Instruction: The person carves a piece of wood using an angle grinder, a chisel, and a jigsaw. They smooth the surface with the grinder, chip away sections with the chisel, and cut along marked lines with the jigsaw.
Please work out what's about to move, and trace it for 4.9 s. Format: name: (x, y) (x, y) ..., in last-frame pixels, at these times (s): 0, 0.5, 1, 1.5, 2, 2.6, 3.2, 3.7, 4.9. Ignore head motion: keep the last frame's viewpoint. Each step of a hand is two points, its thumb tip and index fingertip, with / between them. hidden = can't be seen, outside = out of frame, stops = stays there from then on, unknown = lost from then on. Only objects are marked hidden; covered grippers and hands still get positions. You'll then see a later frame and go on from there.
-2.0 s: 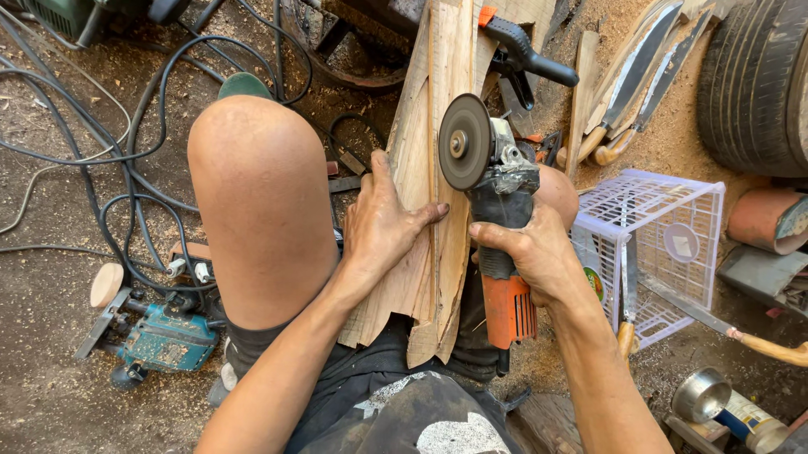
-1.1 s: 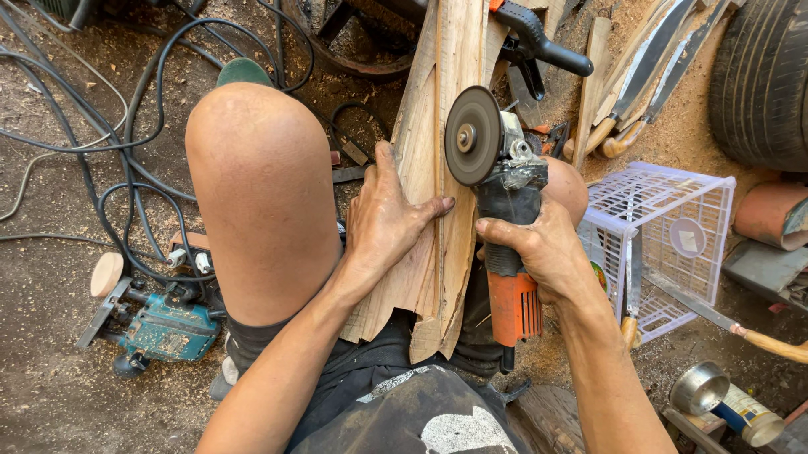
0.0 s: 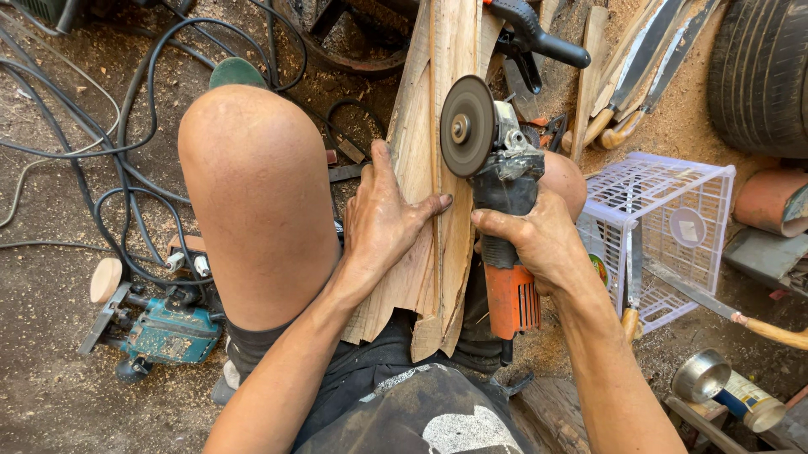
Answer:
orange and black angle grinder: (502, 206) (502, 206) (501, 204) (503, 196) (505, 197) (508, 187) (506, 187) (509, 175) (508, 162)
carved wooden sheath half: (453, 183) (453, 184) (451, 184) (452, 181) (458, 180) (459, 174) stops
left hand: (448, 200)/(376, 137) (447, 200)/(382, 137) (446, 201)/(381, 138) (445, 202)/(384, 135) (438, 193)/(433, 107) (444, 189)/(441, 128) (447, 191)/(446, 131) (446, 191)/(442, 134) (446, 191)/(440, 140)
right hand: (478, 217)/(485, 205) (478, 221)/(484, 211) (477, 216)/(482, 204) (481, 210)/(488, 187) (483, 207)/(484, 200) (489, 200)/(489, 190) (484, 199)/(490, 187) (484, 186)/(492, 174) (487, 174)/(497, 168)

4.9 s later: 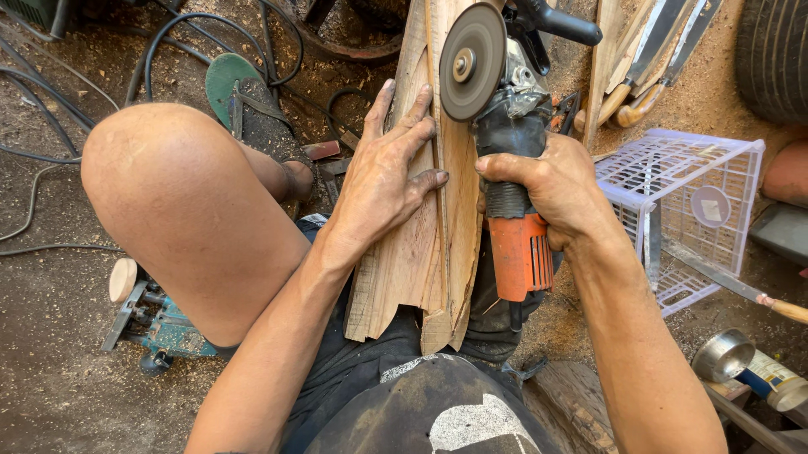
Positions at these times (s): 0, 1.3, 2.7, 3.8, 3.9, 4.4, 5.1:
orange and black angle grinder: (508, 151) (506, 217) (512, 241) (511, 225) (512, 235) (568, 251) (522, 219)
carved wooden sheath half: (460, 159) (458, 193) (456, 183) (457, 196) (458, 201) (453, 166) (452, 178)
left hand: (444, 183)/(436, 130) (438, 180)/(437, 129) (439, 182)/(437, 133) (438, 178)/(435, 136) (438, 177)/(434, 138) (425, 170)/(433, 115) (428, 166)/(432, 117)
right hand: (486, 165)/(496, 157) (484, 233)/(491, 213) (490, 258)/(498, 238) (488, 244)/(496, 229) (489, 251)/(497, 233) (554, 270)/(549, 244) (506, 232)/(507, 205)

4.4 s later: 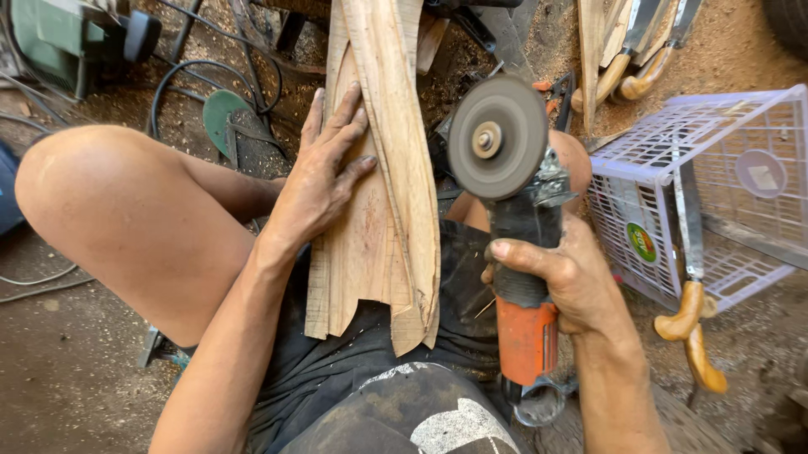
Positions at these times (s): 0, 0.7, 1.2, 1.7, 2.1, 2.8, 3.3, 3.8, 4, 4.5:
orange and black angle grinder: (520, 227) (479, 198) (449, 165) (443, 144) (441, 121) (542, 88) (667, 209) (586, 265) (566, 278) (569, 269)
carved wooden sheath half: (404, 158) (404, 170) (414, 157) (415, 150) (413, 145) (397, 145) (397, 145) (397, 145) (397, 145) (393, 181)
left hand: (376, 165)/(374, 109) (377, 161)/(373, 112) (393, 164)/(385, 109) (404, 172)/(381, 122) (404, 170)/(383, 131) (461, 227)/(449, 182) (588, 331)/(609, 275) (543, 292)/(579, 275) (443, 187)/(442, 181) (430, 229)/(402, 175)
right hand: (502, 248)/(505, 224) (451, 214)/(456, 188) (435, 182)/(445, 162) (433, 162)/(442, 146) (434, 148)/(453, 138) (535, 105)/(532, 95) (647, 215)/(617, 201) (555, 265)/(561, 253) (542, 277)/(557, 264) (550, 272)/(566, 266)

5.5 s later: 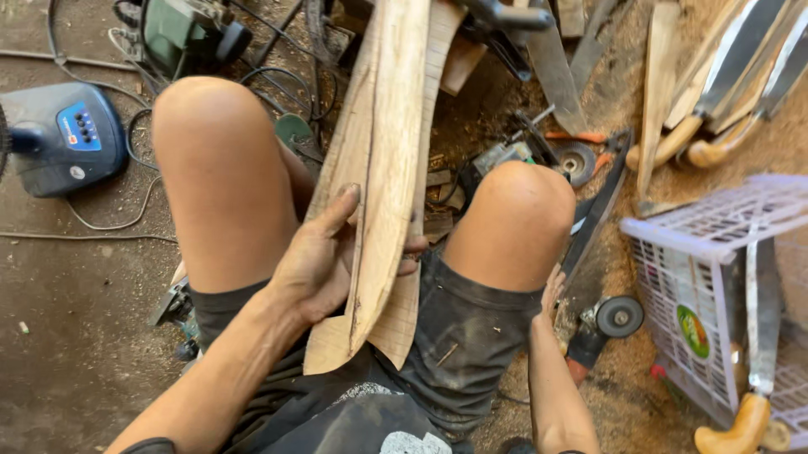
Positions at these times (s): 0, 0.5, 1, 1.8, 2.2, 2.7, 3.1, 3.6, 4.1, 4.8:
metal chisel: (592, 252) (656, 236) outside (394, 66) (400, 171) outside (409, 27) (429, 71) (434, 46) (437, 44)
left hand: (351, 188)/(404, 204) (333, 191)/(407, 219) (332, 195)/(407, 237) (340, 197)/(404, 242) (337, 197)/(402, 232) (332, 198)/(399, 246) (326, 199)/(396, 250) (326, 197)/(399, 247) (332, 196)/(401, 240) (325, 196)/(398, 239)
right hand: (531, 262)/(552, 253) (628, 228)/(634, 232) outside (347, 64)/(370, 90) (342, 144)/(356, 173) outside (399, 10)/(401, 13) (410, 76)/(423, 42) (398, 53)/(425, 45) (403, 47)/(426, 35)

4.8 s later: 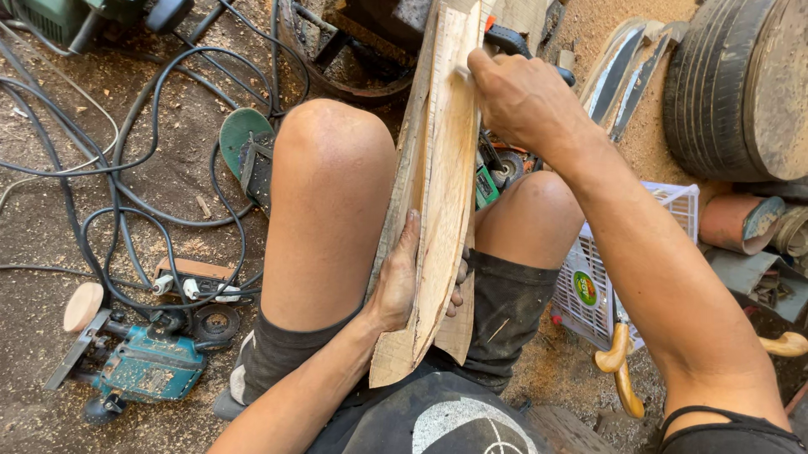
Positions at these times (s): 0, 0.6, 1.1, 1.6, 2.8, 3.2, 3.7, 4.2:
metal chisel: (495, 83) (502, 161) (500, 156) (500, 138) (494, 182) (497, 286) (493, 313) (497, 326)
left hand: (405, 213)/(463, 248) (411, 211)/(465, 249) (409, 210)/(461, 242) (405, 208)/(459, 250) (407, 207)/(456, 248) (408, 213)/(449, 225) (409, 212)/(448, 219) (413, 208)/(456, 221)
right hand: (470, 81)/(485, 73) (443, 148)/(475, 167) (441, 137)/(470, 152) (442, 121)/(469, 134) (448, 161)/(464, 167) (453, 282)/(458, 270) (450, 298)/(462, 292) (449, 316)/(461, 310)

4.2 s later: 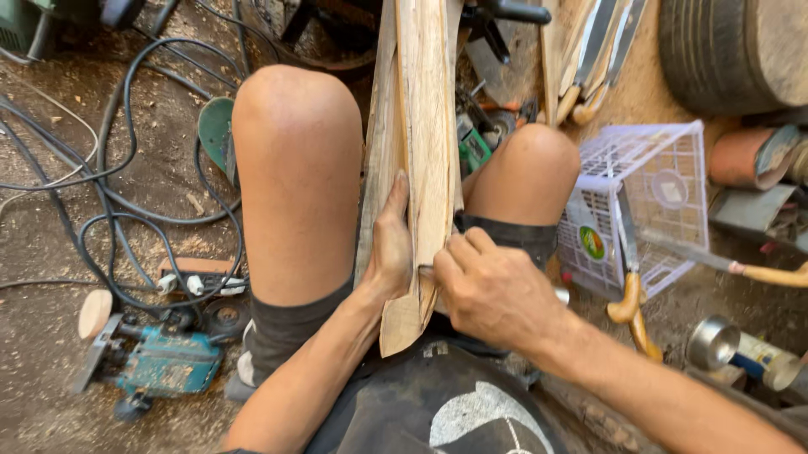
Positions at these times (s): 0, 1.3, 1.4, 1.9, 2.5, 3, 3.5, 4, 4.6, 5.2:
carved wooden sheath half: (428, 158) (424, 159) (425, 160) (420, 160) (420, 158) (420, 158) (420, 149) (420, 100) (588, 202) (565, 175)
metal chisel: (492, 282) (476, 4) (469, 8) outside (484, 20) (470, 85) (524, 100) (443, 129) (453, 110) (482, 118)
left hand: (396, 174)/(443, 182) (385, 178)/(449, 218) (386, 178)/(450, 216) (380, 181)/(444, 222) (378, 177)/(442, 217) (381, 173)/(443, 216) (381, 170)/(446, 211) (427, 183)/(402, 120) (512, 201)/(564, 243) (490, 162)/(546, 200)
right hand: (442, 279)/(454, 272) outside/(442, 7) outside/(441, 18) outside (419, 28)/(448, 40) (415, 82)/(433, 93) (500, 106)/(509, 103) (402, 136)/(410, 114) (418, 146)/(424, 102) (550, 176)/(577, 163)

